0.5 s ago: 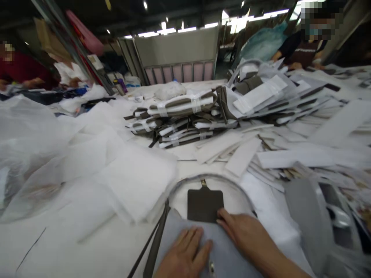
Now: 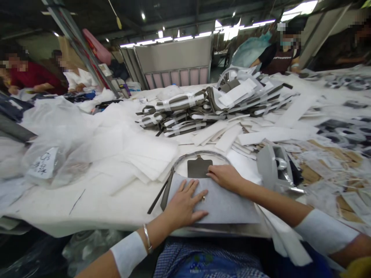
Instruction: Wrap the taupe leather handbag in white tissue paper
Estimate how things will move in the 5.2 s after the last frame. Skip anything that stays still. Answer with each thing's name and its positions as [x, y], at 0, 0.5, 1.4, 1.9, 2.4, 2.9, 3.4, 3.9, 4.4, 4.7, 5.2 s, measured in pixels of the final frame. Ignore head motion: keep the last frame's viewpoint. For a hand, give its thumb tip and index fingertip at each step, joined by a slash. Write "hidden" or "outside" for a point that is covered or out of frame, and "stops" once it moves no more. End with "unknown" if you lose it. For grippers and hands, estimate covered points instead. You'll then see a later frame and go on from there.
flat white foam strip: [228, 138] [228, 138] [228, 138] [228, 138] [228, 138] [228, 138] [228, 138] [217, 160] [198, 196] stops
left hand: [207, 214]/[207, 191] [206, 214]/[206, 192] [199, 215]/[207, 207] [201, 213]/[206, 210] [199, 215]/[206, 210] [198, 214]/[206, 209] [197, 212]/[206, 209] [197, 212]/[206, 209] [198, 215]/[204, 209] [198, 217]/[204, 207] [197, 217]/[202, 209]
right hand: [208, 172]/[210, 173] [201, 166]/[198, 159] [216, 198]/[202, 193] [213, 199]/[200, 193] [204, 200]/[202, 202] [207, 186]/[207, 188] [216, 141]/[232, 133] unknown

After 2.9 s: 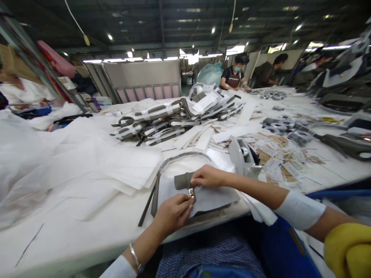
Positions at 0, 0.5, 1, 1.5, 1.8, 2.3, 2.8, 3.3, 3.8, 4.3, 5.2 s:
flat white foam strip: [205, 139] [205, 139] [198, 158] [188, 192] [188, 192] [190, 193] [191, 196] [189, 198] [189, 193] [189, 194] hidden
left hand: [190, 207]/[196, 200] [189, 206]/[196, 201] [189, 206]/[196, 201] [190, 209]/[194, 202] [190, 210]/[194, 200] [189, 211]/[192, 203] [188, 214]/[193, 209] [201, 212]/[204, 196] [199, 210]/[204, 196] [197, 208]/[203, 195] unknown
right hand: [194, 180]/[194, 182] [196, 142]/[207, 134] unknown

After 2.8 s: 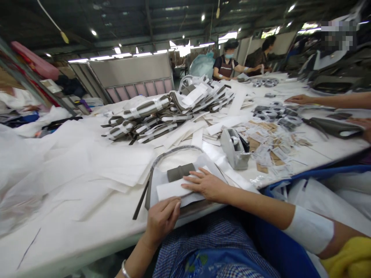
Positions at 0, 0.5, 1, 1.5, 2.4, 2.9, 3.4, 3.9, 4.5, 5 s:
white tissue paper sheet: [190, 189] [190, 189] [190, 189] [190, 189] [190, 189] [190, 189] [190, 189] [188, 180] [187, 182] [189, 184]
flat white foam strip: [183, 188] [184, 189] [184, 185] [185, 187] hidden hidden [189, 184] [187, 180] stops
rolled white foam tube: hidden hidden hidden hidden hidden outside hidden [202, 235] [197, 197] [189, 198]
left hand: [179, 204]/[184, 199] [193, 201]/[194, 186] [192, 199]/[194, 185] [190, 198]/[194, 185] unknown
right hand: [198, 189]/[183, 186] [199, 195]/[194, 189] [231, 215]/[222, 206] [278, 222]/[267, 211] [314, 208]/[310, 191] outside outside [231, 230]/[216, 222] [208, 199]/[201, 195] [225, 195]/[218, 192]

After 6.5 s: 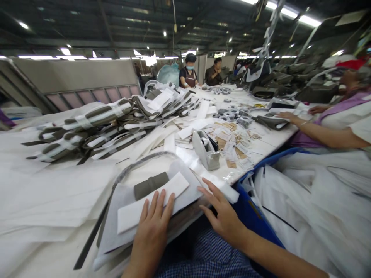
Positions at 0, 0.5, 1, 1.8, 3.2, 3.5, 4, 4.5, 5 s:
taupe leather handbag: [154, 196] [162, 185] [147, 197] [138, 196] [146, 192] [145, 199] [147, 202] [142, 200] [140, 200]
white tissue paper sheet: [159, 205] [178, 186] [153, 201] [135, 202] [152, 195] [150, 207] [154, 210] [149, 208] [146, 209]
flat white foam strip: [154, 202] hidden hidden [132, 201] [142, 196] [146, 204] [149, 209] [142, 207] [138, 208]
long clear tape strip: hidden hidden hidden [198, 177] [182, 219] [183, 236] stops
right hand: [203, 204]/[197, 188] [191, 206]/[189, 191] [183, 199]/[182, 182] [202, 172]/[202, 174] [181, 208]/[178, 207] [180, 180]/[175, 179] [155, 176]/[160, 167] [153, 162]/[155, 161] [168, 188]/[158, 190]

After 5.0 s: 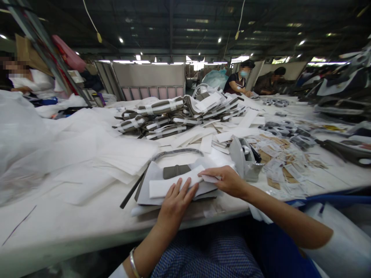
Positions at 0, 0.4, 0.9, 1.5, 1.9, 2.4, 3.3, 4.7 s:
long clear tape strip: [213, 207] [208, 197] [210, 191] [208, 194] [208, 190] [208, 196] [208, 203] [203, 210]
left hand: [186, 196]/[197, 184] [186, 198]/[199, 180] [202, 203]/[206, 186] [200, 202]/[206, 186] [199, 201]/[207, 186] [198, 203]/[206, 184] [202, 197]/[206, 185] [201, 196]/[205, 184]
right hand: [206, 178]/[198, 176] [214, 197]/[198, 189] [207, 181]/[202, 180] [190, 168]/[195, 170] [221, 192]/[215, 185] [215, 200]/[210, 199] [215, 207]/[211, 206] [217, 212]/[206, 212]

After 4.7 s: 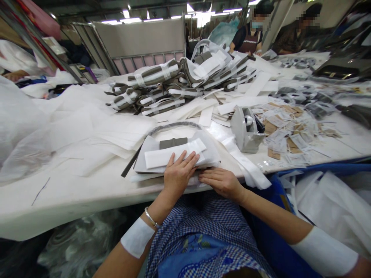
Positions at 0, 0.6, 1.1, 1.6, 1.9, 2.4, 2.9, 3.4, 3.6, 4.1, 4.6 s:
long clear tape strip: [196, 179] [204, 185] [201, 157] [198, 151] [194, 151] [197, 154] stops
short clear tape piece: hidden hidden hidden hidden hidden hidden [255, 124] [264, 142] [258, 155] [248, 162] [197, 157]
right hand: [209, 181]/[199, 181] [213, 189]/[204, 191] [201, 156]/[200, 158] [197, 157]/[200, 156] [197, 156]/[199, 156] [257, 122]/[258, 126] [254, 111]/[253, 117] [265, 144]/[262, 148] [258, 149]/[257, 153] [248, 164]/[244, 164] [202, 166]/[204, 163]

